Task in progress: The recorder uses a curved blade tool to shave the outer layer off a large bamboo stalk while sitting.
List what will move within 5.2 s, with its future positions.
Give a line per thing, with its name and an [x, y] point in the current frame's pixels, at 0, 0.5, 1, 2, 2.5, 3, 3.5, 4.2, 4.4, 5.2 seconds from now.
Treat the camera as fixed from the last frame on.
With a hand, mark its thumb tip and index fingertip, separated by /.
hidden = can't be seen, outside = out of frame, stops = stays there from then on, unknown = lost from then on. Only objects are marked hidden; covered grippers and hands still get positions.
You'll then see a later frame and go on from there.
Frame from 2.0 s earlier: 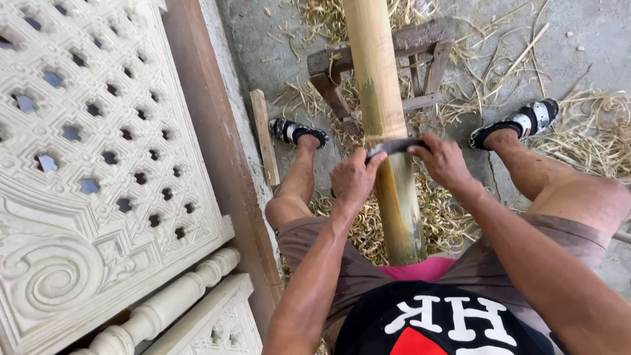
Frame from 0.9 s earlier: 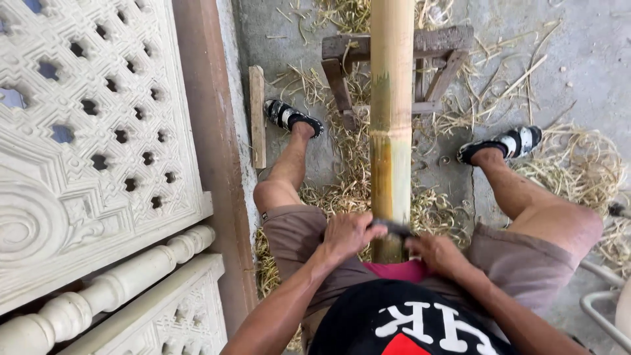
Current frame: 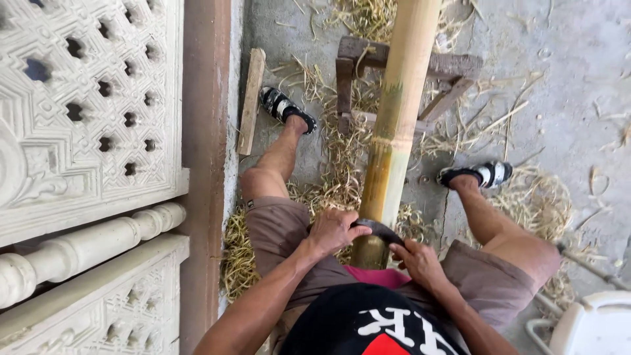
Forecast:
curved blade knife: [375, 228] [390, 85] [395, 79] [386, 138] [388, 162] [390, 162] [381, 196] [335, 159] [338, 168] [372, 193]
large bamboo stalk: [395, 123] [395, 123] [395, 123] [395, 123] [395, 123] [395, 123] [395, 123] [395, 123] [395, 123] [444, 90]
left hand: [371, 228]/[349, 227] [384, 92]/[367, 100] [389, 83]/[369, 87] [382, 147]/[363, 150] [381, 168]/[360, 171] [382, 173]/[360, 176] [376, 203]/[355, 200] [340, 180]/[340, 186] [341, 189]/[343, 195] [367, 203]/[368, 207]
right hand: [396, 242]/[400, 247] [415, 95]/[425, 101] [420, 86]/[434, 97] [413, 150]/[423, 158] [411, 171]/[420, 183] [412, 179]/[418, 181] [405, 209]/[414, 217] [403, 191]/[434, 185] [396, 191]/[429, 189] [385, 190]/[419, 197]

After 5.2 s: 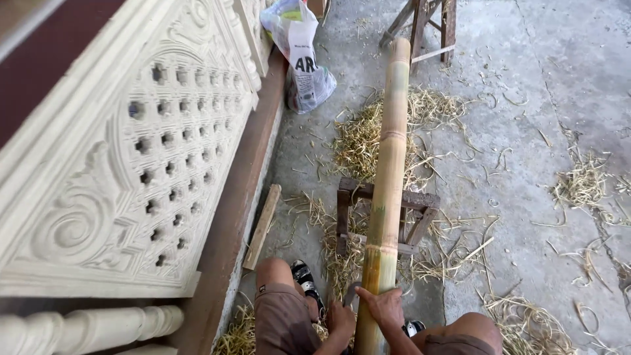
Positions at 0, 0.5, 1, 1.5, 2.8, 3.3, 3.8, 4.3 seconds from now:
curved blade knife: [349, 297] [347, 291] [305, 243] [296, 245] [382, 178] [381, 208] [381, 232] [375, 286]
large bamboo stalk: [386, 205] [385, 197] [383, 203] [382, 206] [374, 232] stops
left hand: [346, 307]/[347, 312] [344, 299]/[347, 308] [306, 262]/[312, 265] [293, 262]/[297, 275] [377, 179]/[363, 184] [375, 210]/[359, 215] [375, 240]/[358, 248] [373, 284]/[354, 291]
right hand: [358, 288]/[389, 297] [363, 281]/[382, 286] [358, 279]/[388, 283] [356, 275]/[387, 274] [393, 184]/[399, 187] [391, 217]/[399, 225] [392, 242]/[403, 252] [394, 300]/[400, 311]

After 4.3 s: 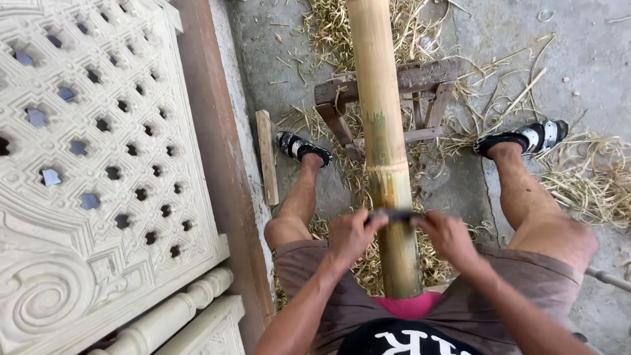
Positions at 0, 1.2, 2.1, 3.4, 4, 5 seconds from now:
curved blade knife: [390, 215] [390, 165] [388, 130] [366, 80] [376, 124] [378, 220]
left hand: [384, 221]/[365, 231] [385, 176]/[363, 183] [380, 140]/[360, 150] [357, 91]/[341, 104] [368, 135]/[351, 146] [369, 228]/[350, 230]
right hand: [416, 223]/[426, 229] [409, 172]/[423, 174] [405, 133]/[415, 135] [388, 84]/[397, 88] [396, 129]/[414, 134] [406, 232]/[417, 237]

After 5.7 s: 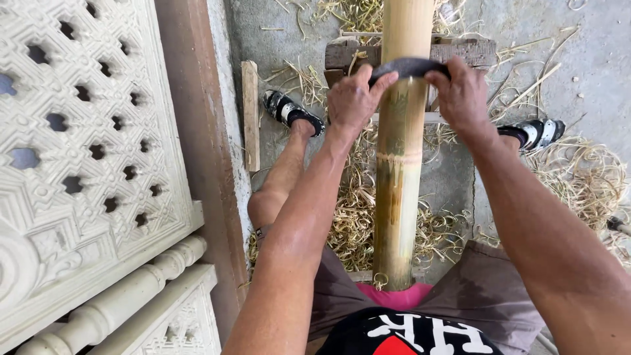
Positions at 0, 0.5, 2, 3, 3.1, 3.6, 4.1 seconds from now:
curved blade knife: [404, 67] [401, 161] [400, 126] [393, 178] [396, 139] [404, 72] [394, 157]
left hand: [392, 79]/[371, 90] [393, 172]/[369, 177] [391, 131]/[368, 138] [379, 186]/[368, 178] [382, 144]/[371, 130] [391, 84]/[369, 89] [383, 170]/[362, 171]
right hand: [432, 71]/[444, 79] [425, 170]/[441, 179] [426, 128]/[445, 133] [417, 191]/[430, 197] [421, 143]/[433, 150] [427, 78]/[443, 84] [416, 167]/[433, 174]

